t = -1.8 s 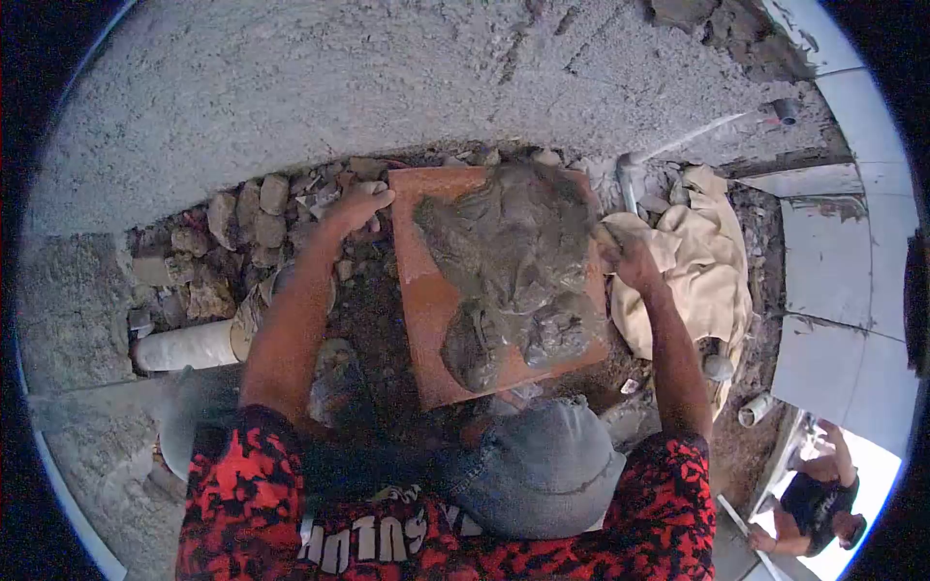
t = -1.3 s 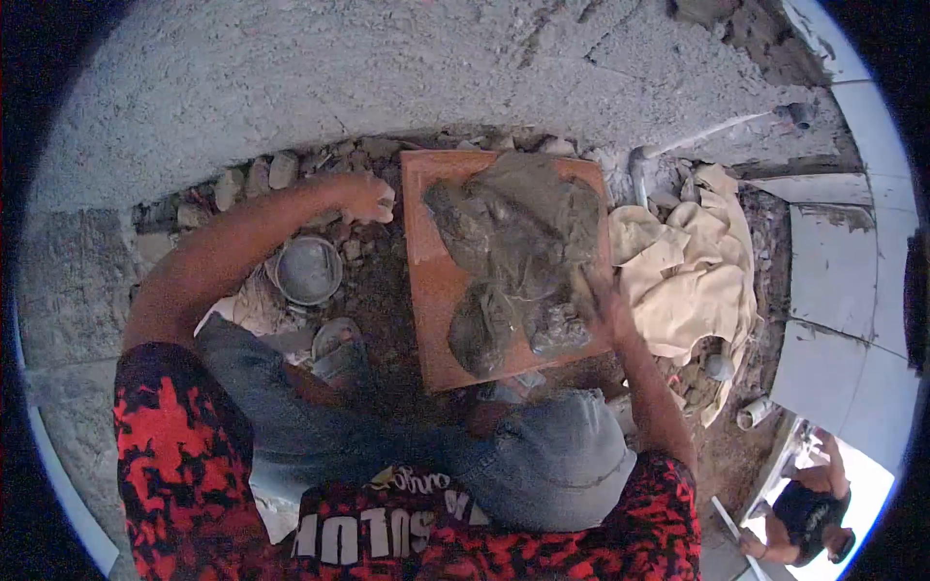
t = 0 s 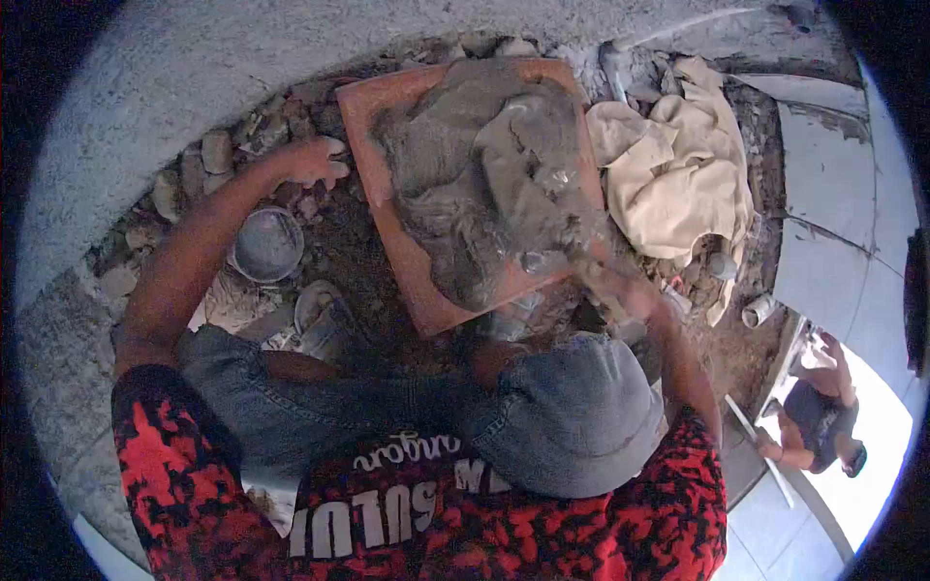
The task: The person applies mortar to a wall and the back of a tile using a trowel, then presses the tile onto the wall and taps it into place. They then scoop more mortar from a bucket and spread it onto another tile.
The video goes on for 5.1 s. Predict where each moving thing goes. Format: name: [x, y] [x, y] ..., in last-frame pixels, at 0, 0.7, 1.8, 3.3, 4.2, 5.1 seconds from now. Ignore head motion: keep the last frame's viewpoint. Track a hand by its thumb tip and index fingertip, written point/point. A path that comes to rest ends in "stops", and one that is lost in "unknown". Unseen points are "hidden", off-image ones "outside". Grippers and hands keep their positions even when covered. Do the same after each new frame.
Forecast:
pointed trowel with wooden handle: [549, 221] [558, 302] [636, 218] [522, 157] [508, 186] [528, 261]
right hand: [592, 277]/[579, 271] [569, 320]/[564, 302] [626, 276]/[643, 258] [540, 216]/[527, 220] [564, 248]/[551, 231] [587, 279]/[589, 267]

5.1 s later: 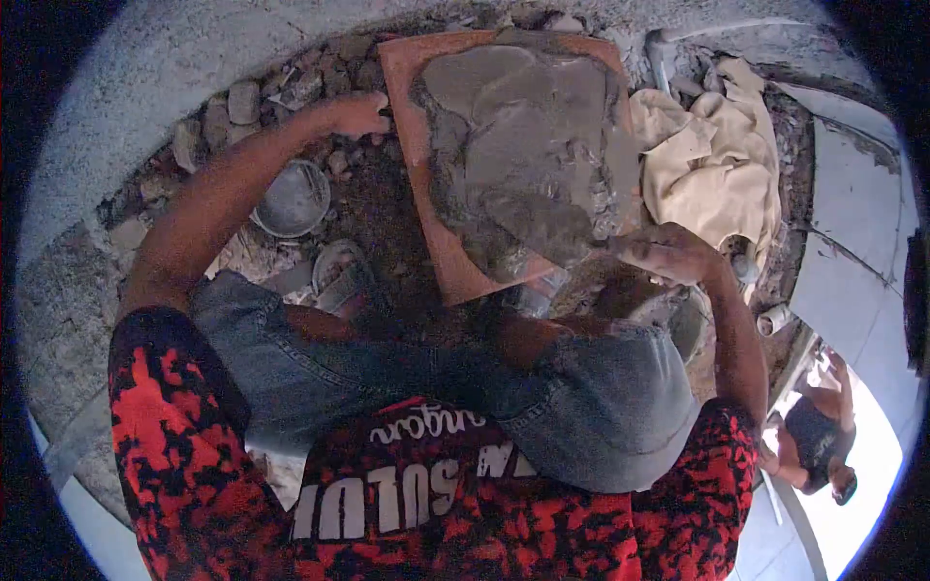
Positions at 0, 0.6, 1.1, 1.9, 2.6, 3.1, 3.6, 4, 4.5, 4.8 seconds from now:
pointed trowel with wooden handle: [567, 235] [605, 253] [602, 265] [621, 247] [560, 208] [544, 179] [610, 187] [550, 165] [596, 208] [554, 257]
right hand: [627, 261]/[627, 249] [646, 306]/[646, 271] [614, 327]/[625, 296] [623, 317]/[613, 302] [589, 276]/[582, 259] [585, 249]/[571, 238] [591, 245]/[594, 224] [576, 237]/[570, 227] [625, 285]/[618, 258] [622, 307]/[600, 288]

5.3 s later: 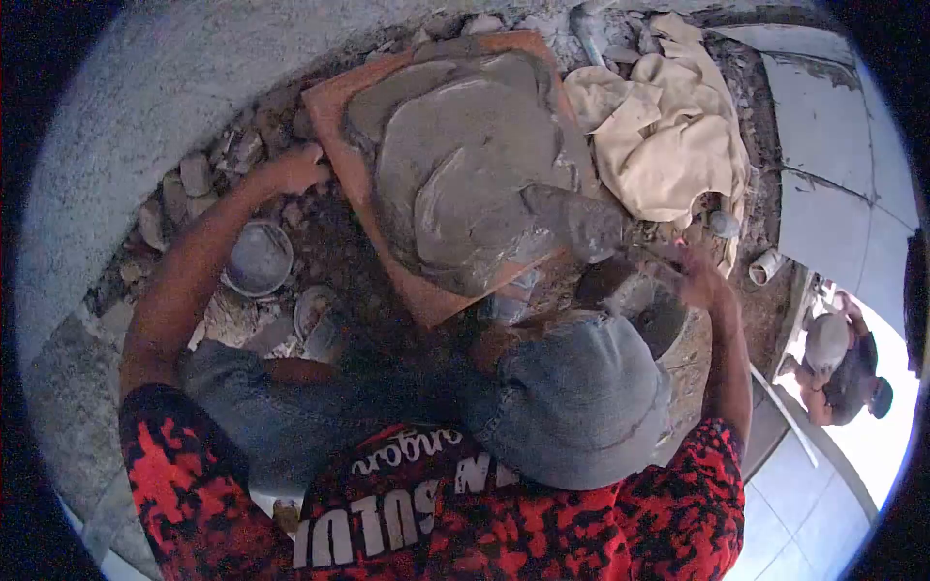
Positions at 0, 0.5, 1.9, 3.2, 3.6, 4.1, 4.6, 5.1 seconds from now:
pointed trowel with wooden handle: [593, 232] [577, 150] [568, 154] hidden hidden hidden hidden hidden
left hand: [324, 171]/[321, 163] [323, 175]/[322, 161] [306, 172]/[291, 173] unknown
right hand: [652, 270]/[649, 250] [620, 230]/[627, 204] [549, 232]/[576, 221] [588, 12]/outside outside [710, 8]/outside [780, 27]/[795, 9] [827, 82]/[834, 66]

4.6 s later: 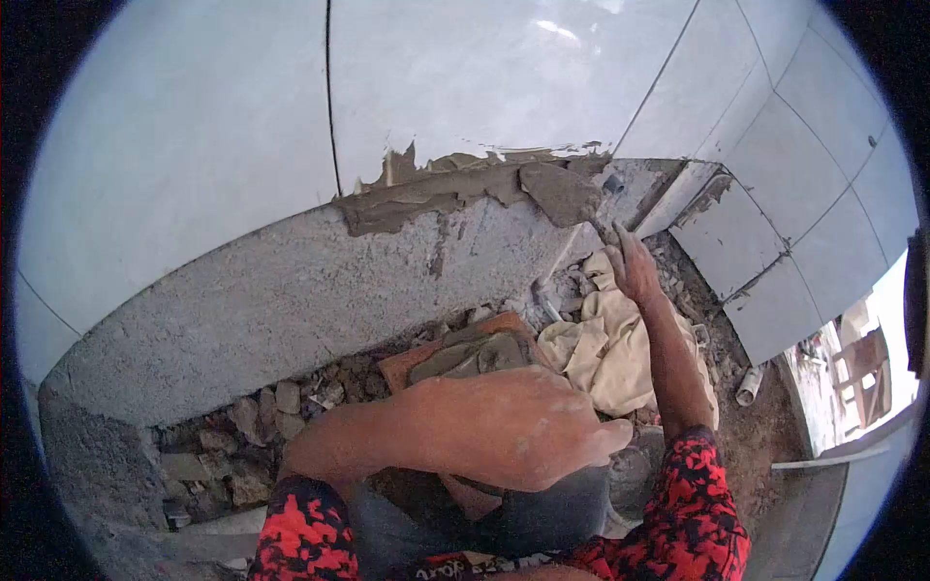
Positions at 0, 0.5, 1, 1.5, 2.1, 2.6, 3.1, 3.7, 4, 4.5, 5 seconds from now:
pointed trowel with wooden handle: [570, 200] [632, 193] [431, 247] [526, 219] [585, 179] [662, 139] [552, 199] [615, 222] [586, 232] [543, 208] [550, 270]
left hand: [584, 459]/[583, 442] [585, 448]/[582, 432] [587, 471]/[589, 451] [583, 462]/[586, 443] [597, 453]/[601, 436] [590, 455]/[595, 436] [592, 455]/[596, 438] [595, 448]/[597, 431] [593, 450]/[592, 437] [594, 456]/[595, 442] [590, 443]/[596, 429]
right hand: [612, 249]/[618, 224] [660, 242]/[662, 225] [480, 309]/[488, 283] [540, 284]/[551, 264] [634, 208]/[633, 184] [702, 194]/[705, 169] [604, 251]/[610, 230] [627, 277]/[629, 265] [591, 277]/[574, 280] [528, 265]/[504, 267] [541, 323]/[530, 318]

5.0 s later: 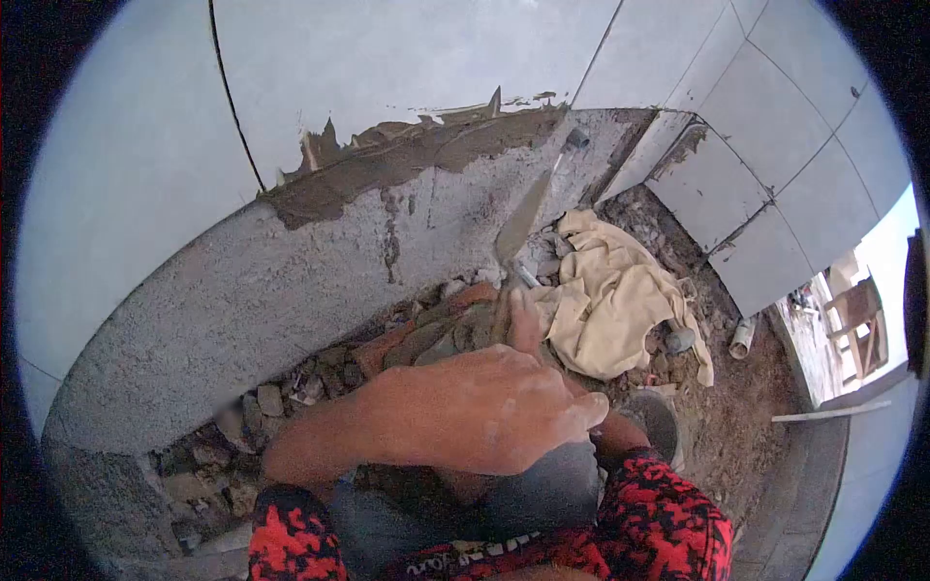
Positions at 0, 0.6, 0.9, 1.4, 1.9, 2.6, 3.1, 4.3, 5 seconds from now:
pointed trowel with wooden handle: [516, 235] [469, 290] [525, 268] [640, 340] [589, 372] [660, 445] hidden [691, 389] [416, 318]
left hand: [559, 436]/[567, 417] [565, 425]/[562, 408] [516, 372]/[514, 353] [439, 199]/[413, 202] [326, 177]/[319, 132] [375, 145]/[437, 142] unknown
right hand: [511, 293]/[500, 288] [471, 338]/[470, 330] [557, 356]/[560, 343] [673, 392]/[683, 367] [625, 411]/[635, 383] [696, 452]/[695, 442] unknown

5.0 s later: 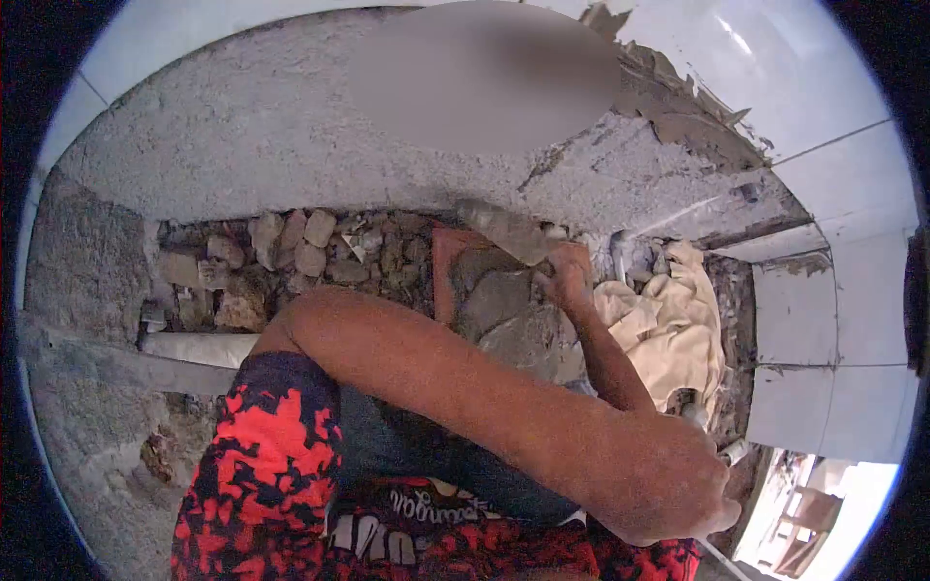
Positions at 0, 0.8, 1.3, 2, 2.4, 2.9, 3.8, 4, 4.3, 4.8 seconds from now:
pointed trowel with wooden handle: [516, 237] [542, 208] [542, 244] [697, 418] [635, 494] [620, 482] [567, 519] [575, 517] [593, 521] [635, 510]
dark mortar bucket: [616, 473] [616, 473] [616, 473] [616, 473] [616, 473] [616, 473] [608, 498] [608, 499] [617, 499] [617, 474]
left hand: [664, 530]/[688, 504] [685, 529]/[702, 501] [683, 519]/[702, 494] [703, 288]/[683, 283] [594, 303]/[581, 296] [621, 410]/[610, 411] [621, 487]/[618, 486] [620, 487]/[617, 486] [633, 474]/[629, 472] [614, 416]/[608, 407]
right hand: [541, 273]/[548, 257] [584, 244]/[586, 225] [573, 265]/[576, 241] [689, 472]/[705, 453] [641, 533]/[644, 528] [622, 510]/[624, 496] [550, 542]/[565, 534] [549, 534]/[561, 531] [556, 538]/[565, 532] [598, 526]/[614, 522]

